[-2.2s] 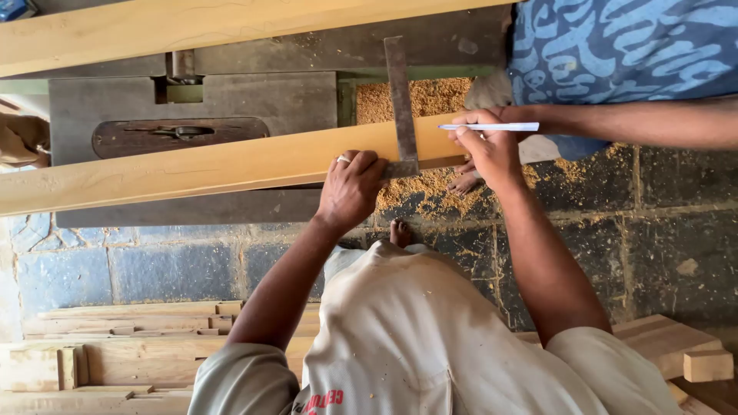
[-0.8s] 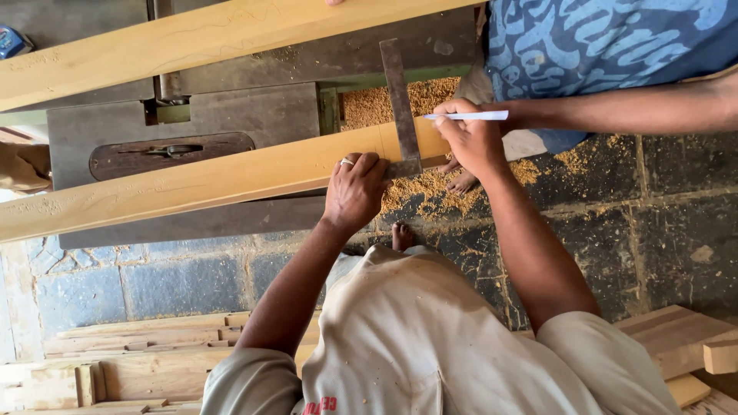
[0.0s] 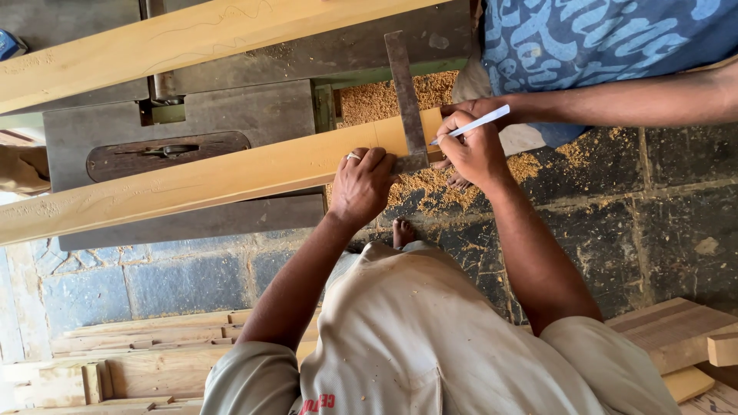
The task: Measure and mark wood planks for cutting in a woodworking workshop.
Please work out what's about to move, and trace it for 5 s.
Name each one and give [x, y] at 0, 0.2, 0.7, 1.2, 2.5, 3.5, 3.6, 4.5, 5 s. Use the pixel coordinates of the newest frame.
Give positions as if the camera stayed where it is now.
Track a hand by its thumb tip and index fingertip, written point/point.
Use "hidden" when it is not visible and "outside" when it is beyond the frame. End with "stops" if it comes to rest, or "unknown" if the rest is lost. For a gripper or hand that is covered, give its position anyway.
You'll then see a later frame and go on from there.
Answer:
metal try square: [409, 115] [410, 115] [403, 115] [348, 173] [346, 162] [402, 104] [398, 105] [404, 103] [410, 102]
white ballpoint pen: [472, 124] [469, 127] [482, 144] [397, 145] [447, 88] [585, 194] [624, 185] [462, 119] [462, 147]
long pale wooden plank: [208, 178] [208, 178] [208, 178] [236, 214] [218, 173] stops
left hand: [396, 177]/[391, 158] [394, 176]/[392, 157] [391, 177]/[386, 158] [360, 229]/[346, 209] [373, 220]/[354, 201] [381, 167]/[379, 146] [378, 165]/[378, 146] [386, 163]/[381, 149] [387, 162]/[382, 144]
right hand: [443, 135]/[442, 133] [441, 138]/[441, 139] [444, 144]/[441, 144] [388, 181]/[378, 124] [482, 76]/[383, 62] [558, 182]/[549, 152] [631, 174]/[600, 138] [435, 122]/[433, 111] [439, 139]/[434, 132]

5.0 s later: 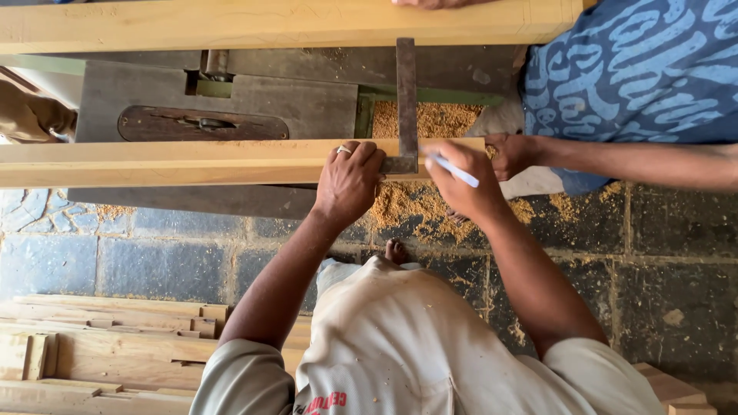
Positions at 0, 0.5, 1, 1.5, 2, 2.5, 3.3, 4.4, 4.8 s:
metal try square: [407, 121] [409, 121] [408, 119] [409, 121] [381, 126] [195, 250] [46, 347] [111, 390] [71, 319]
white ballpoint pen: [452, 168] [478, 130] [468, 133] [462, 143] [469, 163] [275, 203] [121, 402] [137, 401] [143, 394]
long pale wooden plank: [225, 157] [225, 157] [225, 157] [225, 157] [225, 157] [239, 221] outside stops
left hand: [381, 176]/[377, 158] [386, 172]/[384, 157] [385, 174]/[382, 158] [383, 173]/[382, 158] [371, 183]/[364, 167] [232, 288]/[234, 268] [101, 375]/[104, 356] [97, 405]/[91, 369] [125, 389]/[124, 365]
right hand: [431, 159]/[427, 152] [455, 128]/[451, 118] [444, 134]/[440, 128] [436, 147]/[430, 145] [446, 154]/[440, 139] [270, 228]/[262, 188] [120, 401]/[90, 395] [138, 388]/[114, 396] [138, 385]/[124, 385]

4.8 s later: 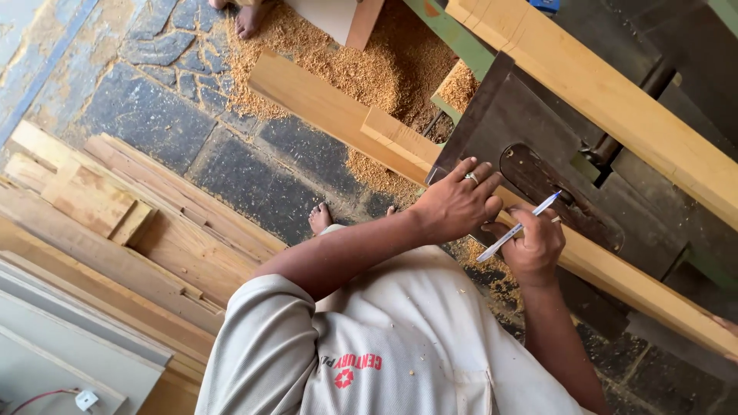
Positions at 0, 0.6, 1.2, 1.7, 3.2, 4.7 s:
metal try square: [464, 133] [466, 130] [476, 104] [446, 120] [492, 188] [587, 178]
white ballpoint pen: [518, 227] [570, 173] [440, 181] [512, 139] [524, 198] [605, 236]
long pale wooden plank: [571, 244] [571, 244] [571, 244] [571, 244] [571, 244] [554, 93]
left hand: [492, 217]/[487, 196] [494, 210]/[497, 193] [488, 208]/[500, 193] [478, 199]/[476, 184] [502, 182]/[513, 162] outside
right hand: [487, 220]/[516, 211] [536, 163]/[529, 163] [443, 148]/[450, 146] [471, 140]/[481, 136] [503, 189]/[517, 169] [577, 199]/[579, 192]

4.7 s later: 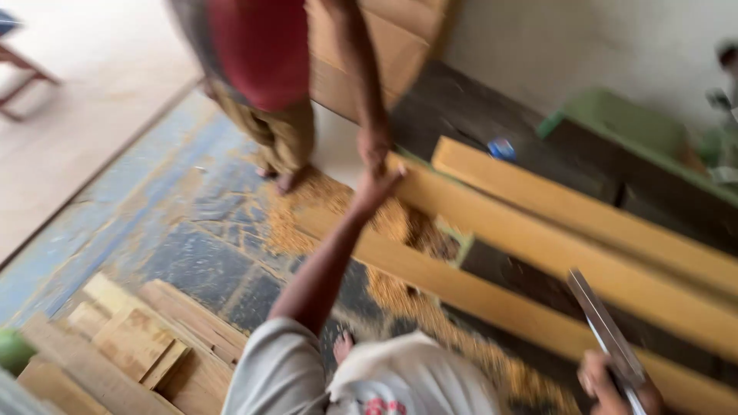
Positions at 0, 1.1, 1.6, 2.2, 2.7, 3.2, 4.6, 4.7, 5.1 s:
metal try square: [605, 334] [685, 317] [608, 376] [460, 255] [456, 239] [454, 240] [469, 236] [468, 239] [469, 232]
white ballpoint pen: [633, 398] [706, 413] outside [518, 323] [500, 321] [515, 314] [458, 239] [463, 229] [462, 245]
long pale wooden plank: [565, 254] [684, 236] stops
long pale wooden plank: [507, 311] [581, 296] [452, 327] stops
left hand: [404, 163]/[387, 148] [433, 265]/[435, 223] [556, 371]/[568, 327] [470, 298]/[466, 291] [475, 312]/[481, 288] [473, 308]/[480, 291] [490, 317]/[484, 300] [491, 321]/[489, 299] [480, 313]/[483, 298]
right hand: [599, 354]/[599, 347] [663, 352]/[666, 349] [623, 397]/[632, 388] [498, 330]/[504, 311] [479, 318]/[490, 308] [494, 308]/[502, 292] [443, 242]/[448, 242] [446, 241]/[450, 240] [439, 254]/[445, 250]

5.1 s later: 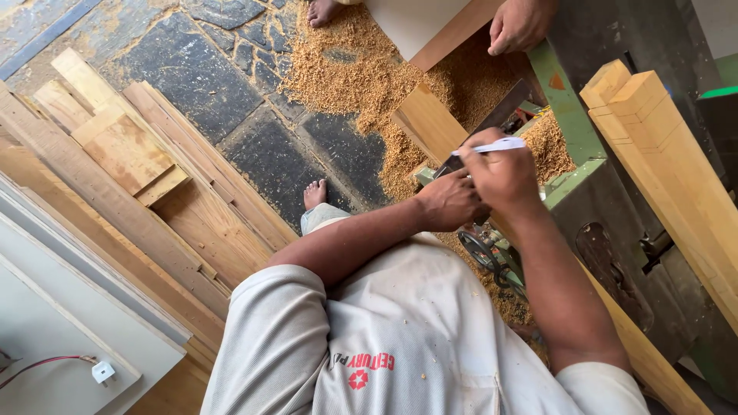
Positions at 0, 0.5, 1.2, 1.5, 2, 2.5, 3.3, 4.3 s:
metal try square: [482, 129] [471, 134] [478, 126] [480, 116] [452, 123] [462, 118] [468, 110] [463, 112]
white ballpoint pen: [490, 146] [505, 141] [480, 129] [448, 169] [501, 139] [487, 123] [475, 129] [439, 155]
left hand: [472, 218]/[476, 203] [473, 228]/[480, 200] [469, 213]/[478, 205] [465, 212]/[468, 200] [455, 200]/[466, 186] [456, 197]/[468, 191] [452, 199]/[463, 193] [459, 186]/[466, 182]
right hand: [459, 153]/[467, 149] [476, 144]/[481, 144] [459, 138]/[463, 139] [439, 155]/[447, 150] [470, 142]/[476, 139] [456, 131]/[462, 129] [447, 134]/[454, 132] [428, 147]/[431, 143]

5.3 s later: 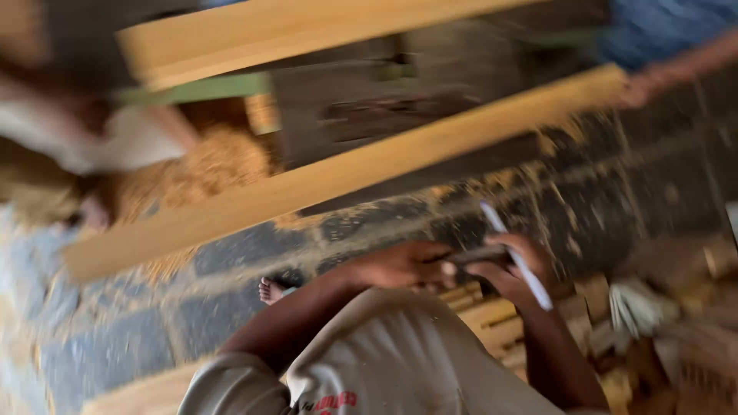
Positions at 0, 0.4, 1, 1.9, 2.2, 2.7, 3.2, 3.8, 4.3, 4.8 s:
metal try square: [473, 256] [495, 156] outside outside outside outside stops
white ballpoint pen: [515, 256] [579, 165] [658, 28] outside outside outside outside outside outside outside
left hand: [451, 266]/[453, 266] [471, 213]/[470, 192] [514, 52]/[513, 32] [526, 11]/outside [525, 11]/outside [524, 12]/outside [527, 10]/outside stops
right hand: [470, 264]/[490, 236] [544, 172]/[553, 153] [629, 33]/[636, 17] outside outside outside outside outside outside outside

